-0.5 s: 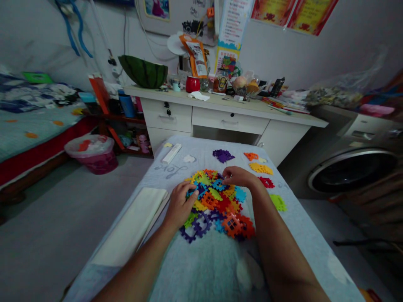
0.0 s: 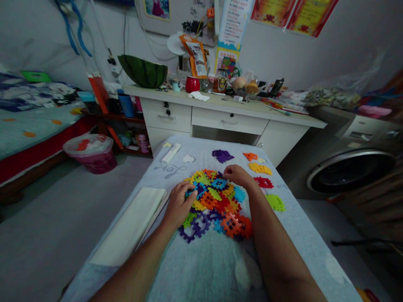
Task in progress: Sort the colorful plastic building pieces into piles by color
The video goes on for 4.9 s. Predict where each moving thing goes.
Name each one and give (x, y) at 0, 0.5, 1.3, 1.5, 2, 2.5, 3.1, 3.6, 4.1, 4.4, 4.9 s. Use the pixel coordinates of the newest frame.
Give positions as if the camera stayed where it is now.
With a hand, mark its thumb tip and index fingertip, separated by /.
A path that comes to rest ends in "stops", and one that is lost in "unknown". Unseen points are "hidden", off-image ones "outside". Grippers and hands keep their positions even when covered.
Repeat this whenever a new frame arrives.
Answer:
purple plastic building piece: (222, 175) (231, 165) (229, 157) (229, 156) (229, 156) hidden hidden hidden hidden hidden hidden
light blue plastic building piece: (219, 184) (219, 184) (219, 184) (219, 184) (221, 180) (259, 169) (290, 230) stops
light blue plastic building piece: (239, 194) (239, 194) (239, 194) (239, 194) (239, 194) (239, 194) (239, 194) (239, 194) (239, 194) (240, 194) (275, 206)
right hand: (225, 176)/(225, 179) (237, 166)/(234, 168) (232, 161)/(231, 161) (230, 170)/(230, 170) (225, 181)/(223, 176) (262, 170)/(263, 167) (299, 235)/(292, 225) (284, 232)/(286, 221) (256, 211)/(255, 201) (239, 199)/(240, 189) (279, 204)/(276, 197)

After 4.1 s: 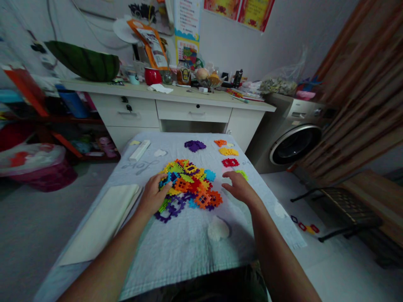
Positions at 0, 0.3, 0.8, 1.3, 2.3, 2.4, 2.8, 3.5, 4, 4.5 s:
light blue plastic building piece: (210, 175) (210, 174) (234, 176) (250, 194) (246, 194) (246, 194) (246, 194) hidden hidden hidden
light blue plastic building piece: hidden hidden (208, 174) (208, 174) (215, 173) (227, 169) (256, 189) (246, 191) stops
orange plastic building piece: (203, 199) (203, 199) (203, 199) (203, 199) (203, 199) (203, 199) (203, 199) (203, 199) (205, 198) (216, 185)
orange plastic building piece: (215, 198) (215, 198) (215, 198) (215, 198) (215, 198) (215, 198) (215, 198) (215, 198) (216, 197) (216, 190)
right hand: (223, 184)/(222, 177) (210, 179)/(210, 171) (238, 174)/(236, 170) (258, 192)/(258, 190) (216, 177)/(215, 167) (227, 175)/(227, 165) (254, 191)/(257, 184) (237, 191)/(242, 182) (216, 203)/(213, 193) (222, 179)/(221, 186)

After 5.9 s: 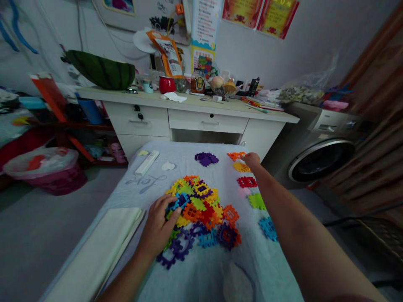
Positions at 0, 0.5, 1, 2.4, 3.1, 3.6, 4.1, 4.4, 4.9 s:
orange plastic building piece: (230, 215) (230, 215) (230, 215) (230, 204) (236, 162) (232, 156) (235, 156) stops
left hand: (179, 208)/(178, 200) (178, 208)/(178, 200) (181, 219)/(178, 204) (178, 191)/(179, 185) (179, 189)/(180, 188) (178, 189)/(180, 188) stops
right hand: (241, 157)/(243, 159) (240, 157)/(239, 156) (229, 213)/(225, 202) (229, 209)/(230, 197) (234, 165)/(237, 164) (230, 154)/(233, 155) (231, 169)/(228, 168) (217, 202)/(212, 190) (225, 191)/(224, 192)

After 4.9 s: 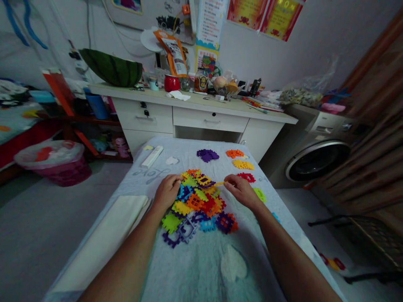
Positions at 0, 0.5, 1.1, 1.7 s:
yellow plastic building piece: (219, 184) (243, 162) (239, 164) (243, 165)
right hand: (225, 183)/(224, 184) (249, 158)/(247, 165) (241, 159)/(240, 158) (203, 186)/(205, 177)

